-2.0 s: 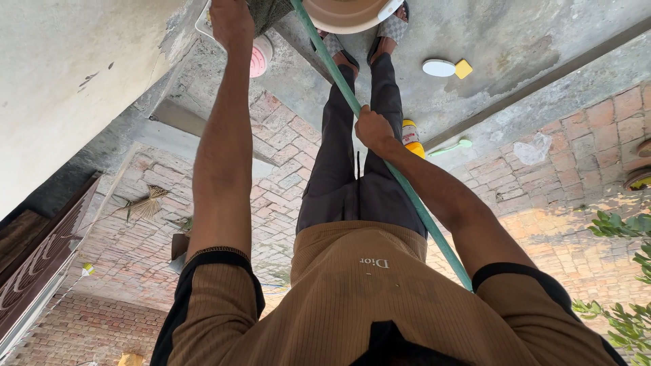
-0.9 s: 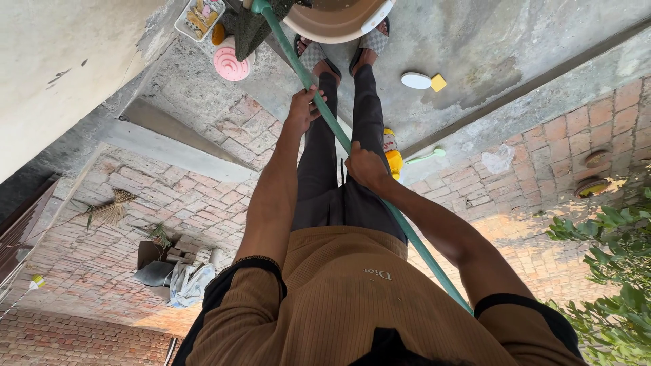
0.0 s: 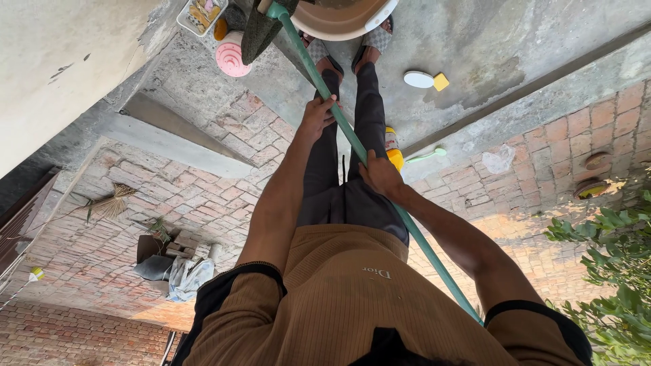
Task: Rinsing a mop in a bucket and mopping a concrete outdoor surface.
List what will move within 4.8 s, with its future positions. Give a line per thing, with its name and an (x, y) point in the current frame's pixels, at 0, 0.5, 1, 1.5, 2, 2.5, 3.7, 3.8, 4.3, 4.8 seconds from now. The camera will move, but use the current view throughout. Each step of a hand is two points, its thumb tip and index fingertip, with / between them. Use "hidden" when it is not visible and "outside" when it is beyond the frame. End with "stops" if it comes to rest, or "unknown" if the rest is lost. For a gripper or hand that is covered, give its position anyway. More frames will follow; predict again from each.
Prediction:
green-handled mop with dark cloth: (336, 114) (322, 120) (322, 120) (324, 118) (354, 95) (368, 92) (360, 99) (359, 99) (353, 86) (343, 90)
left hand: (333, 96)/(335, 101) (327, 112)/(324, 114) (322, 109)/(320, 110) (326, 109)/(325, 110) (362, 88)/(355, 85) (375, 75)/(368, 65) (362, 71)/(360, 69) (362, 72)/(358, 67) (364, 78)/(356, 79) (352, 85)/(342, 82)
right hand: (359, 164)/(372, 162) (360, 180)/(370, 174) (357, 174)/(367, 168) (358, 175)/(368, 170) (367, 165)/(371, 167) (370, 155)/(371, 161) (384, 157)/(388, 161) (381, 155)/(387, 163) (366, 155)/(374, 162) (366, 153)/(375, 161)

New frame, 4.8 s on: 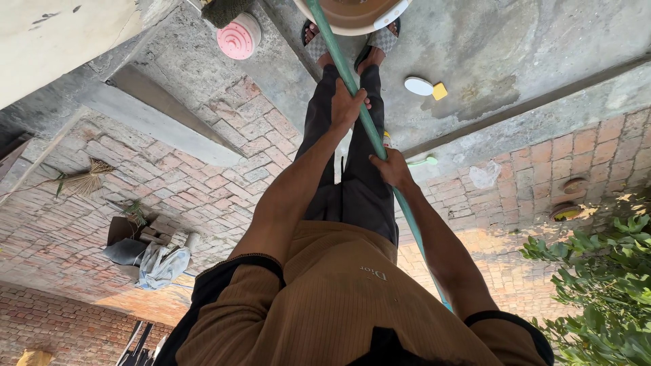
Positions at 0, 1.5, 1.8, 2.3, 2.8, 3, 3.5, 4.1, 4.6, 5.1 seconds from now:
green-handled mop with dark cloth: (354, 91) (376, 83) (399, 82) (389, 84) (389, 86) (388, 86) (385, 88) (372, 89) (427, 76) (424, 79)
left hand: (363, 87)/(353, 83) (343, 87)/(338, 88) stops
right hand: (371, 156)/(379, 165) (388, 118)/(398, 130) (395, 103)/(399, 122) (380, 96)/(387, 106) (382, 99)/(388, 111) (383, 99)/(387, 114) (386, 101)/(383, 113) (372, 123)/(374, 113) (427, 91)/(433, 100) (421, 95)/(429, 101)

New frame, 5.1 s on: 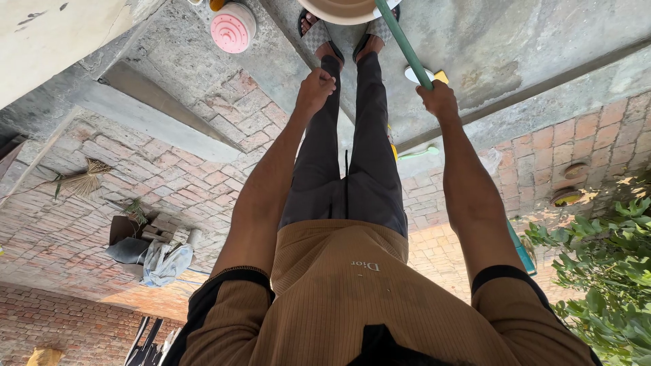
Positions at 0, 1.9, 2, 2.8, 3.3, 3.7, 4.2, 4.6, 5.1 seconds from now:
green-handled mop with dark cloth: (419, 71) (455, 126) (455, 127) (504, 147) (445, 131) (436, 146) (424, 143) (447, 149) (433, 145)
right hand: (417, 87)/(425, 94) (422, 202)/(423, 208) (423, 203)/(425, 210) (449, 221)/(460, 231) (431, 161)/(442, 152) (430, 176)/(438, 159) (402, 186)/(410, 179) (412, 209)/(413, 213) (399, 213)/(403, 209)

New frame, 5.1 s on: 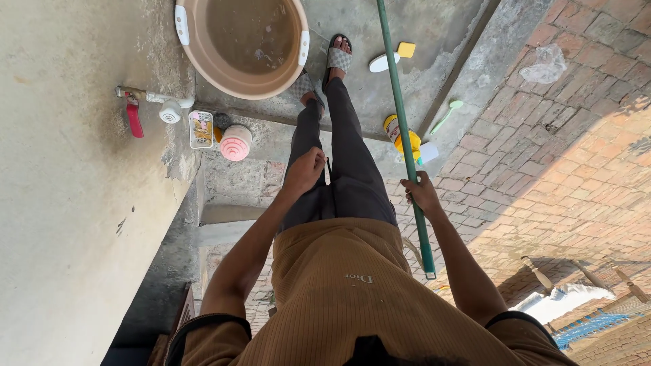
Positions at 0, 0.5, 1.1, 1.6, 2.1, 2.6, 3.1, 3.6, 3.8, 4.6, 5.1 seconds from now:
green-handled mop with dark cloth: (399, 102) (399, 94) (434, 73) (383, 70) (401, 60) (405, 68) (390, 91) (417, 66) (417, 72) (442, 72) (456, 81)
left hand: (324, 160)/(321, 158) (324, 162)/(322, 159) (288, 154)/(287, 152) (282, 157)/(279, 154) (278, 153)/(276, 150) (278, 145)/(277, 142) (293, 143)/(279, 149) (287, 131)/(279, 134) (289, 139)/(283, 145) (298, 118)/(290, 126) (312, 93)/(301, 100)
right hand: (400, 182)/(408, 177) (404, 200)/(414, 201) (431, 244)/(432, 250) (399, 191)/(393, 196) (405, 194)/(401, 199) (429, 205)/(431, 209) (430, 196)/(439, 174) (477, 197)/(485, 168) (486, 194)/(496, 168) (544, 144)/(535, 146) (576, 140)/(542, 154)

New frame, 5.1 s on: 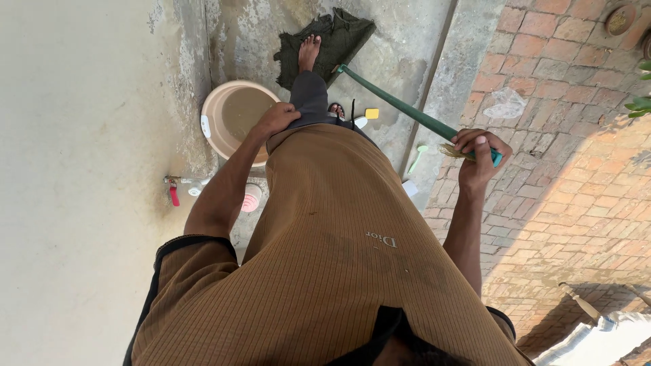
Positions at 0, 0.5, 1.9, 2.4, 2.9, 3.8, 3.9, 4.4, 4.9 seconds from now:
green-handled mop with dark cloth: (393, 102) (392, 100) (394, 104) (389, 119) (389, 100) (396, 107) (396, 103) (431, 51) (410, 50)
left hand: (300, 116)/(292, 122) (301, 115)/(291, 121) (312, 106)/(300, 108) (309, 105)/(296, 109) (305, 105)/(295, 110) (305, 106)/(293, 112) (305, 106)/(293, 112) (307, 101)/(296, 105) (308, 102)/(299, 106)
right hand: (482, 139)/(466, 151) (452, 146)/(443, 157) (425, 148)/(423, 160) (416, 148)/(414, 162) (428, 132)/(425, 147) (443, 139)/(436, 154) (445, 135)/(437, 151) (573, 67)/(554, 77) (469, 71)/(468, 88)

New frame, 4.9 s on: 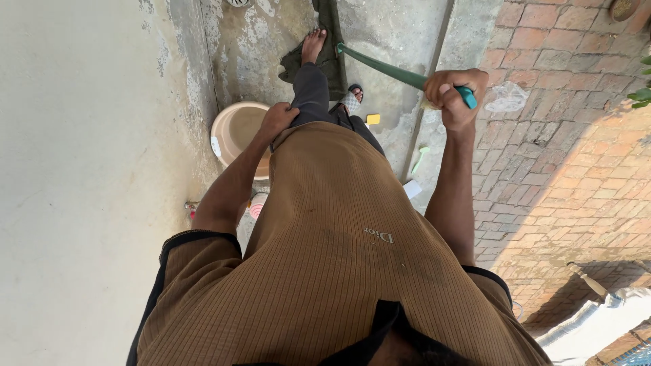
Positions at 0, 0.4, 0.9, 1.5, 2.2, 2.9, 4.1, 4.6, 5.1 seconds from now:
green-handled mop with dark cloth: (384, 68) (389, 71) (380, 61) (383, 58) (395, 57) (384, 48) (389, 39) (392, 35) (382, 26)
left hand: (298, 110)/(290, 114) (300, 113)/(289, 119) (299, 106)/(290, 110) (299, 109)/(290, 111) (294, 111)/(287, 113) (289, 118)/(282, 123) (287, 106)/(281, 112) (284, 104)/(279, 110) (288, 108)/(285, 114)
right hand: (441, 89)/(443, 104) (453, 89)/(452, 108) (445, 72)/(441, 90) (445, 81)/(442, 98) (462, 76)/(461, 95) (443, 72)/(441, 88) (483, 49)/(480, 71) (482, 34)/(477, 54) (479, 22)/(477, 42)

